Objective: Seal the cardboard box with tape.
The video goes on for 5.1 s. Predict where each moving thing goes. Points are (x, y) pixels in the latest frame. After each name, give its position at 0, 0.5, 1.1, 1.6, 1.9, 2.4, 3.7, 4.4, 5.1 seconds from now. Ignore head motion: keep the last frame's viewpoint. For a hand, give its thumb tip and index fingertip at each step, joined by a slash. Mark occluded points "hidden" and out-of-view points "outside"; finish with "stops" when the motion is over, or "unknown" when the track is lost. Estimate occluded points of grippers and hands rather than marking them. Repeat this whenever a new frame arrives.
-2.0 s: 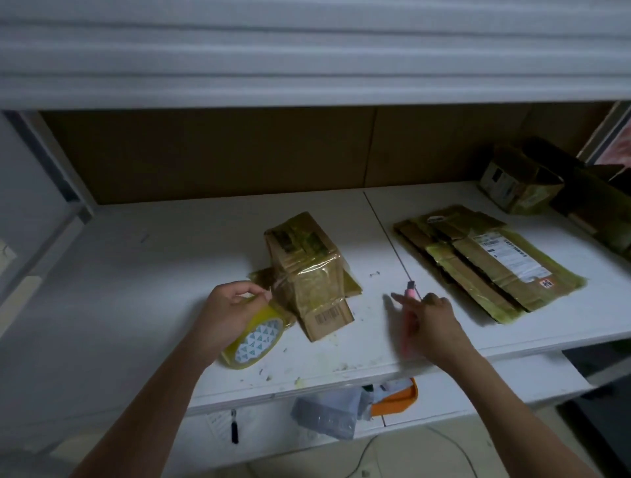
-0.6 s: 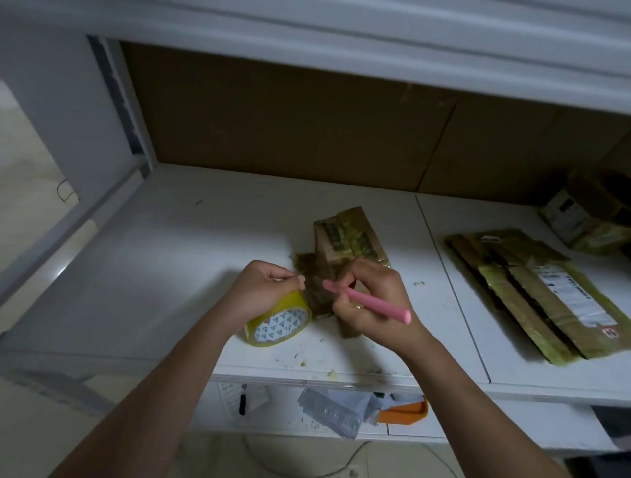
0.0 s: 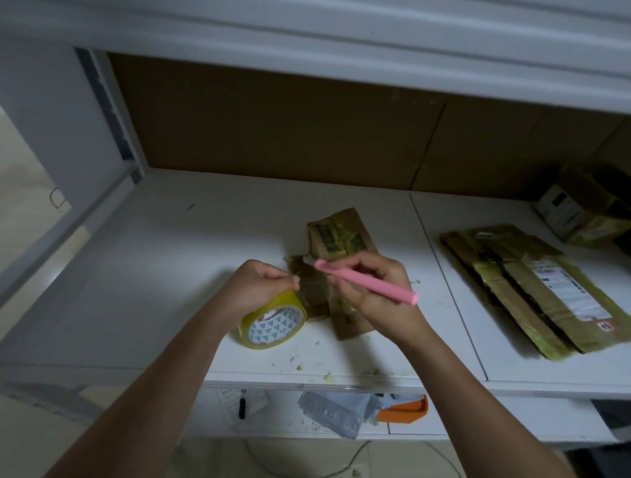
small taped cardboard box: (339, 264) (339, 264) (339, 264) (339, 264) (339, 264) (339, 264) (339, 264) (344, 272) (348, 278)
yellow tape roll: (272, 320) (271, 320) (268, 322) (268, 325) (270, 327) (274, 328) (188, 320) (214, 309) (214, 309)
pink utility knife: (364, 281) (365, 296) (374, 283) (370, 286) (434, 297) (442, 310) (432, 325) stops
left hand: (302, 277)/(301, 285) (302, 278)/(300, 286) (299, 279)/(299, 285) (292, 281)/(294, 287) (290, 284)/(290, 290) (291, 287)/(290, 293) (226, 305)/(215, 282) (319, 255)/(330, 272) (323, 282)/(330, 292)
right hand: (329, 276)/(327, 268) (331, 290)/(344, 296) (339, 278)/(351, 285) (339, 279)/(350, 288) (402, 264)/(403, 261) (434, 334)/(428, 300) (247, 309)/(264, 300) (376, 265)/(364, 253) (386, 275)/(375, 260)

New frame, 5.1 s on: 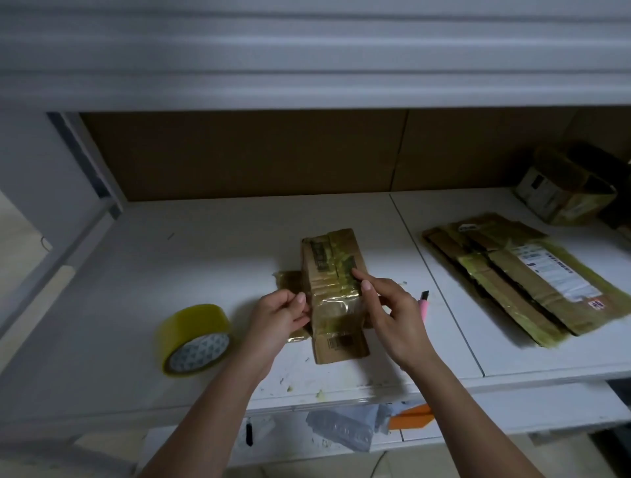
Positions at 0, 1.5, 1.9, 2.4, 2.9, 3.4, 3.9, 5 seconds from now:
small taped cardboard box: (333, 289) (335, 288) (335, 289) (335, 289) (336, 289) (335, 289) (326, 294) (333, 274)
left hand: (305, 297)/(313, 307) (338, 302)/(341, 275) (298, 312)/(340, 286) (332, 312)/(336, 282) (338, 309)/(339, 279) (327, 290)/(337, 281) (303, 260)/(288, 239) (306, 297)/(319, 268)
right hand: (365, 282)/(353, 268) (351, 296)/(351, 274) (392, 309)/(354, 277) (362, 306)/(352, 275) (356, 299)/(354, 271) (354, 293)/(352, 273) (358, 268)/(373, 259) (362, 289)/(360, 274)

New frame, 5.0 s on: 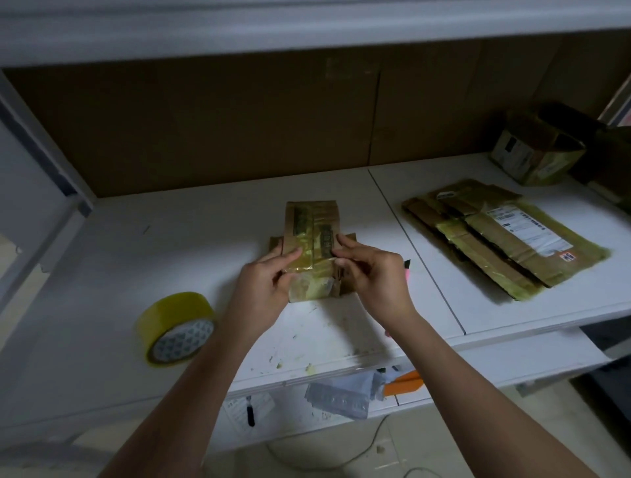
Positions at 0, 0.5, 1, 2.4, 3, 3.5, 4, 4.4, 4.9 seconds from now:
yellow tape roll: (177, 328) (177, 328) (177, 328) (150, 346) (133, 326) (212, 291) (243, 290) (244, 290) (252, 299)
left hand: (288, 276)/(297, 246) (300, 282)/(301, 251) (288, 271)/(277, 213) (153, 329)/(160, 322) (104, 311)/(123, 299) (203, 268)/(208, 256) (283, 249)/(270, 260) (284, 255)/(282, 255) (285, 260)/(287, 262)
right hand: (341, 262)/(338, 248) (347, 264)/(341, 251) (348, 258)/(338, 240) (223, 314)/(209, 323) (206, 280)/(203, 286) (288, 246)/(298, 225) (368, 237)/(379, 229) (362, 246)/(370, 239) (349, 258)/(358, 249)

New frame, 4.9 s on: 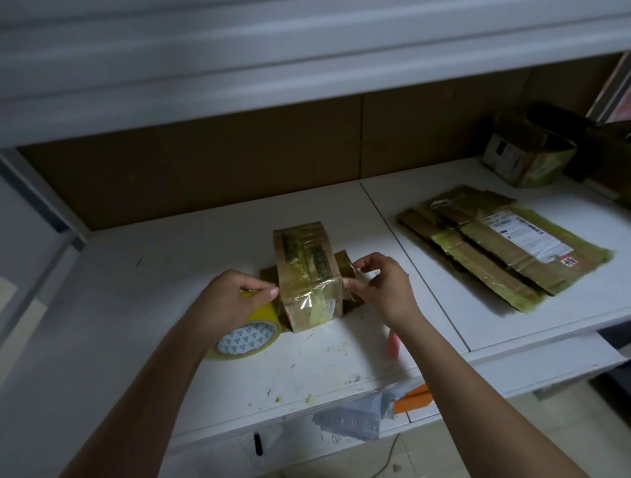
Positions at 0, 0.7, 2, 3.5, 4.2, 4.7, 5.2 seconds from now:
yellow tape roll: (246, 330) (271, 337) (243, 354) (239, 353) (222, 357) (226, 360) (218, 362)
pink utility knife: (393, 341) (393, 341) (393, 341) (324, 320) (343, 305) (407, 313) (396, 309)
left hand: (278, 287)/(280, 289) (293, 285)/(295, 292) (266, 295)/(272, 312) (266, 297)/(266, 314) (257, 304)/(254, 320) (258, 307)/(256, 325) (241, 304)/(243, 326)
right hand: (344, 279)/(353, 269) (333, 272)/(336, 248) (312, 287)/(301, 270) (302, 314)/(305, 312) (318, 302)/(323, 305) (406, 323)/(402, 285) (245, 324)/(249, 330)

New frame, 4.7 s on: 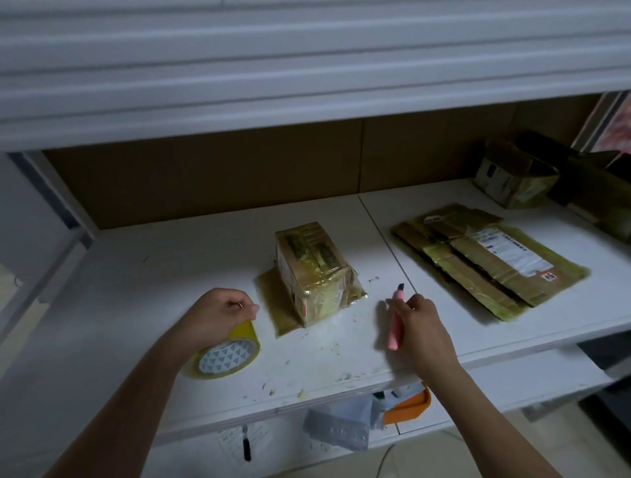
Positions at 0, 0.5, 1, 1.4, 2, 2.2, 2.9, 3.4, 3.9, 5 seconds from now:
small taped cardboard box: (314, 273) (314, 273) (314, 273) (314, 273) (314, 273) (314, 273) (319, 284) stops
yellow tape roll: (226, 350) (219, 351) (204, 354) (189, 352) (166, 350) (161, 351) (180, 334) stops
pink utility knife: (396, 318) (383, 313) stops
left hand: (257, 304)/(255, 321) (241, 301)/(243, 321) (214, 307)/(221, 322) (185, 323)/(189, 328) (182, 302)/(183, 312) (184, 301)/(185, 306) (272, 267)/(292, 289) (289, 290)/(293, 298) (319, 303)/(319, 273) (305, 306)/(317, 276)
right hand: (396, 328)/(393, 292) (245, 318)/(248, 325) (228, 312)/(227, 327) (225, 317)/(229, 331) (221, 330)/(232, 314) (233, 332)/(222, 300) (339, 283)/(332, 269) (338, 297)/(339, 269) (328, 308)/(325, 263) (334, 298)/(325, 273)

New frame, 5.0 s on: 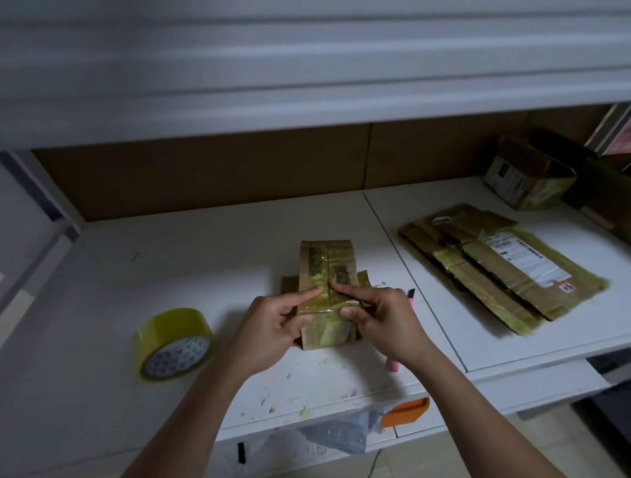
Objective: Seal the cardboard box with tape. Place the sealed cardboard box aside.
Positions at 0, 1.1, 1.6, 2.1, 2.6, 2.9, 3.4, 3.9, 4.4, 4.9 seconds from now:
small taped cardboard box: (327, 293) (328, 292) (328, 292) (324, 294) (322, 294) (324, 293) (290, 244) (304, 266) (308, 274) (327, 248)
left hand: (309, 316)/(324, 285) (314, 326)/(321, 289) (318, 328)/(319, 292) (311, 318)/(315, 292) (291, 307)/(295, 270) (304, 295)/(289, 295) (277, 280)/(265, 268) (261, 274)/(258, 261) (261, 271)/(263, 272) (274, 269)/(238, 243)
right hand: (342, 308)/(332, 280) (342, 326)/(340, 291) (348, 327)/(343, 289) (329, 306)/(338, 296) (349, 298)/(343, 280) (345, 269)/(367, 233) (337, 250)/(351, 256) (341, 291)/(351, 248) (347, 278)/(345, 242) (355, 271)/(361, 274)

